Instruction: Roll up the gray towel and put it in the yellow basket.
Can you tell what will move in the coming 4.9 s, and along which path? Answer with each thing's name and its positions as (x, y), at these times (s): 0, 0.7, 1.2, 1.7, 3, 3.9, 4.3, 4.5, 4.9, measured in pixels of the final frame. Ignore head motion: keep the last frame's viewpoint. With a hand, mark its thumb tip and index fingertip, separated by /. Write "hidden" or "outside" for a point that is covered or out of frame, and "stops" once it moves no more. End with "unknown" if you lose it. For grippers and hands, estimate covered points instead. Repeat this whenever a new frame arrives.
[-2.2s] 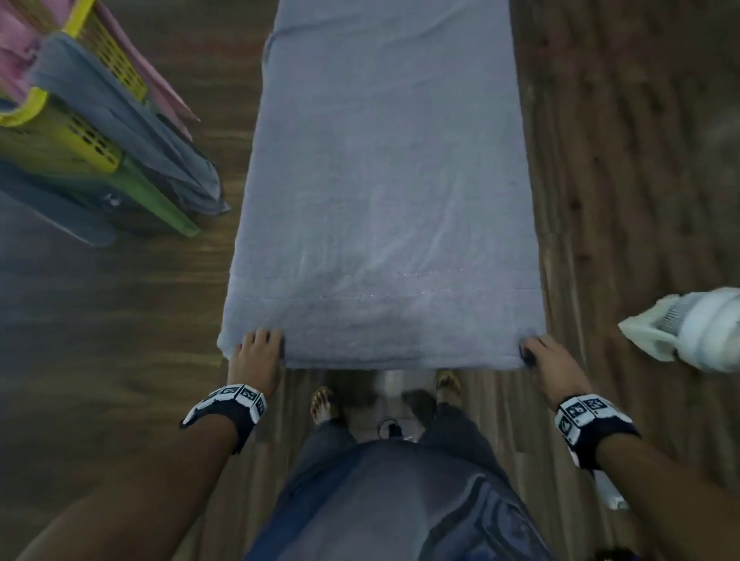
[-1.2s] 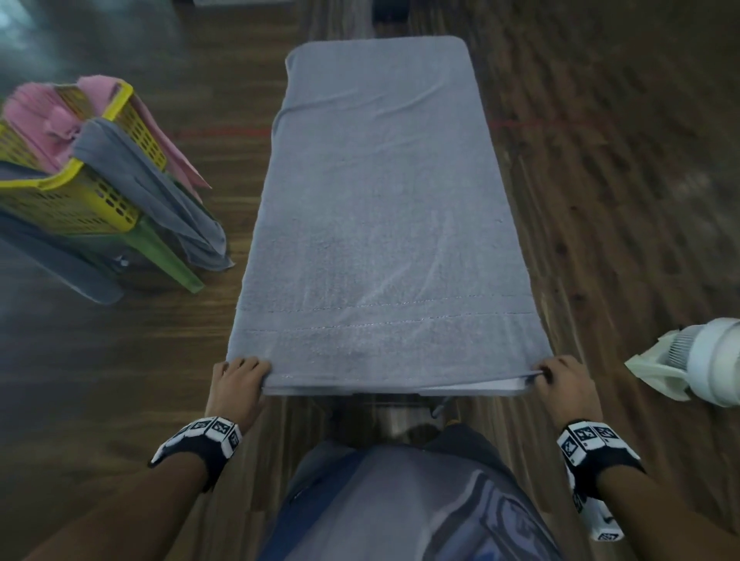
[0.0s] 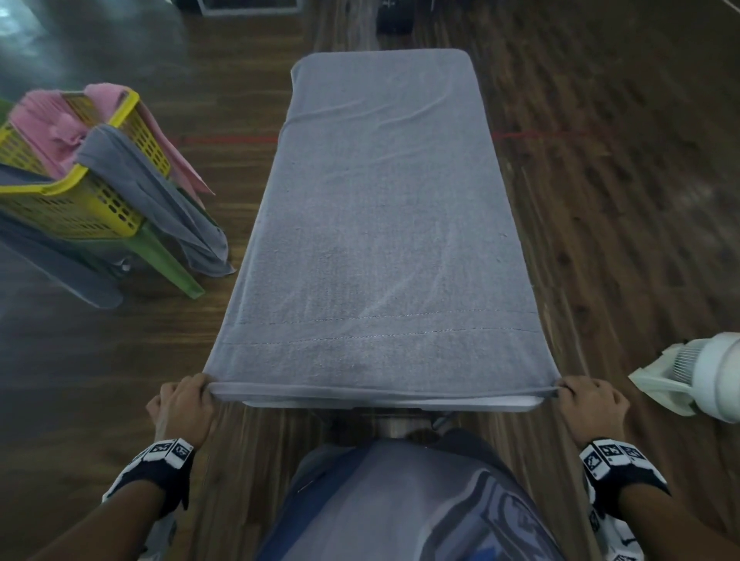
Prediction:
gray towel: (385, 231) (386, 225) (384, 214) (389, 208) (384, 202) (384, 202) (381, 196) stops
left hand: (204, 391)/(215, 390) (240, 407)/(248, 385) (226, 360)/(235, 369) (265, 385)/(266, 361) (264, 339)/(268, 333) (268, 322)/(270, 332) (263, 325)/(266, 318) (263, 335)/(269, 317) (268, 310)/(270, 314)
right hand: (567, 393)/(561, 393) (534, 398)/(528, 382) (543, 363)/(533, 364) (518, 388)/(517, 366) (496, 345)/(499, 344) (512, 357)/(503, 337) (512, 322)/(510, 313) (513, 333)/(511, 324) (511, 333)/(508, 319)

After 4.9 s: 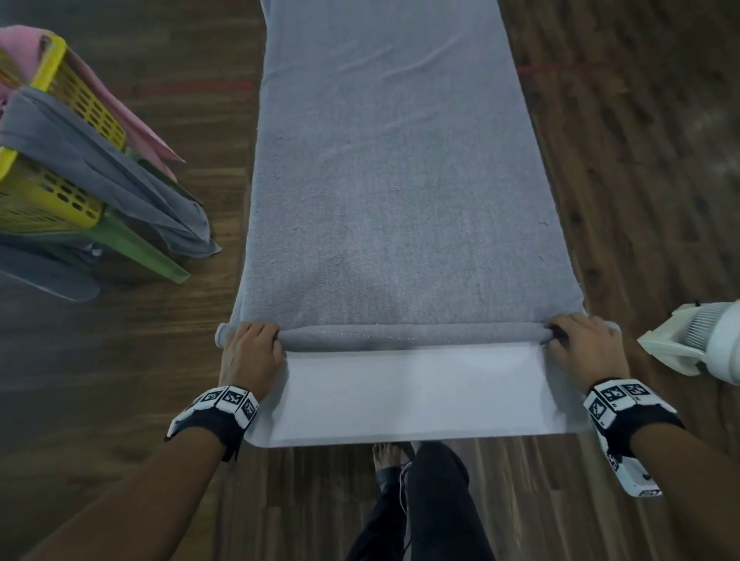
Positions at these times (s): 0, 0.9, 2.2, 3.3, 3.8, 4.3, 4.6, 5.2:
gray towel: (399, 185) (404, 167) (406, 148) (405, 138) (403, 157) (412, 210) (413, 214) (415, 224)
left hand: (274, 342)/(276, 344) (277, 329)/(280, 316) (288, 313)/(292, 295) (286, 308)/(286, 283) (287, 318)/(290, 315) (296, 415)/(298, 420) (289, 426)/(293, 408) (291, 405)/(299, 403)
right hand: (558, 347)/(553, 330) (543, 321)/(538, 305) (528, 297)/(526, 282) (529, 297)/(521, 274) (540, 318)/(529, 300) (566, 403)/(559, 394) (572, 389)/(569, 381) (562, 381)/(549, 368)

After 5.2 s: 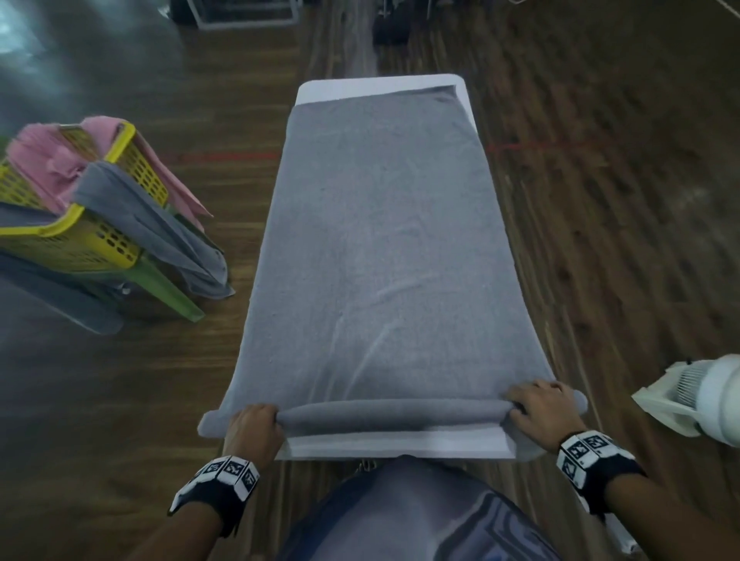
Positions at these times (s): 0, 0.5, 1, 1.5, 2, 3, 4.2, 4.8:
gray towel: (387, 272) (388, 266) (389, 246) (386, 238) (385, 236) (386, 239) (383, 260) (382, 258)
left hand: (275, 420)/(282, 420) (279, 437)/(281, 425) (285, 439)/(284, 413) (290, 399)/(290, 387) (294, 378)/(299, 367) (294, 395)/(298, 375) (281, 411)/(285, 383) (284, 389)/(283, 376)
right hand: (510, 410)/(503, 400) (513, 416)/(510, 402) (511, 388)/(505, 373) (497, 362)/(490, 351) (484, 335)/(472, 319) (485, 350)/(477, 327) (477, 358)/(467, 331) (480, 346)/(468, 331)

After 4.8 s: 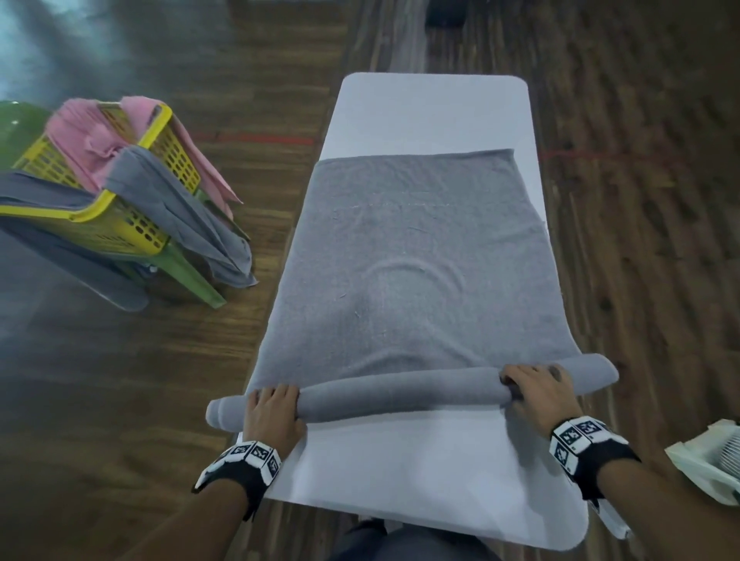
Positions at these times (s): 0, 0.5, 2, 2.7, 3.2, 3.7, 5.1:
gray towel: (416, 295) (412, 296) (419, 350) (419, 350) (418, 353) (414, 355) (411, 360)
left hand: (296, 429)/(296, 412) (300, 417)/(303, 398) (312, 447)/(307, 415) (307, 445)/(302, 428) (314, 426)/(312, 393) (303, 430)/(304, 398) (308, 379)/(289, 344)
right hand: (515, 409)/(503, 390) (510, 392)/(497, 368) (528, 445)/(523, 417) (523, 423)/(518, 389) (532, 414)/(527, 375) (527, 393)/(517, 362) (517, 375)/(527, 342)

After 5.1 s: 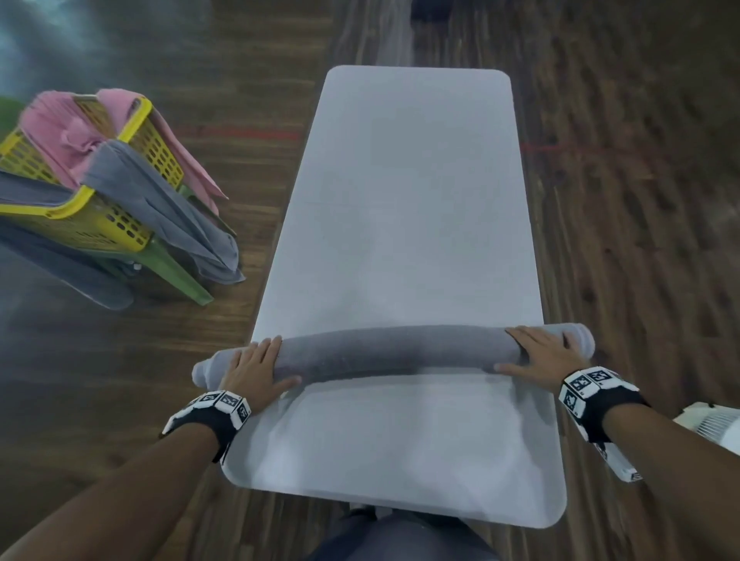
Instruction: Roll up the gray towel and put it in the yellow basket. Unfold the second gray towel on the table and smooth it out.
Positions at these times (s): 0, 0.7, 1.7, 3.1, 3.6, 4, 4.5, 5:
gray towel: (395, 350) (415, 384) hidden hidden (146, 196) (104, 186) stops
gray towel: (49, 257) (49, 257) (49, 257) (49, 257) (49, 257) (22, 204) outside outside
left hand: (295, 372)/(275, 338) (415, 394)/(399, 402) unknown
right hand: (498, 363)/(509, 331) (416, 374)/(443, 367) unknown

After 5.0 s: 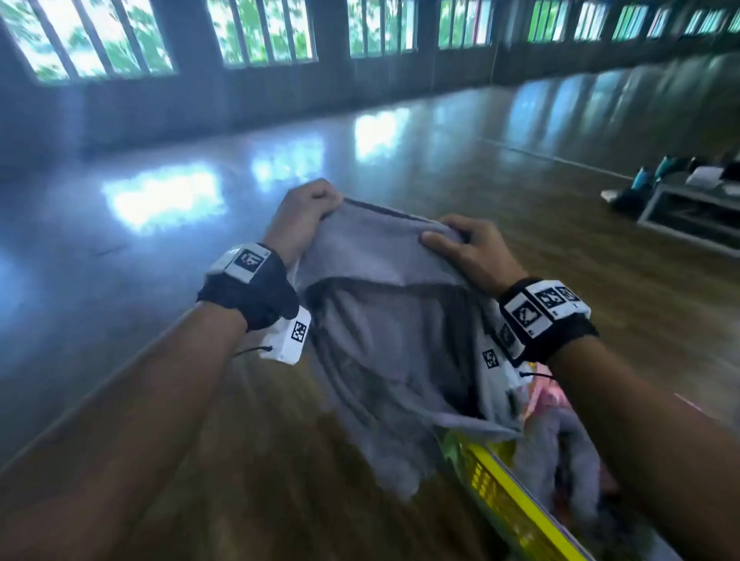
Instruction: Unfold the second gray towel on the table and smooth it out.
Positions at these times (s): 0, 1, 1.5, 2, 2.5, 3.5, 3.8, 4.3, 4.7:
gray towel: (393, 330) (264, 396) (296, 373) (267, 419) (284, 420) (295, 418) (315, 409) (310, 425) (312, 490)
left hand: (345, 198)/(339, 209) (210, 176)/(221, 212) (192, 229)/(235, 246) (198, 214)/(228, 251) (211, 242)/(241, 288) (222, 233)/(250, 251) (221, 247)/(223, 289) (260, 277)/(251, 293) (322, 327)/(330, 341)
right hand: (424, 235)/(425, 243) (216, 165)/(228, 200) (295, 127)/(292, 156) (188, 255)/(229, 286) (249, 201)/(243, 239) (264, 262)/(270, 284) (276, 235)/(287, 259) (292, 275)/(277, 293) (319, 336)/(319, 344)

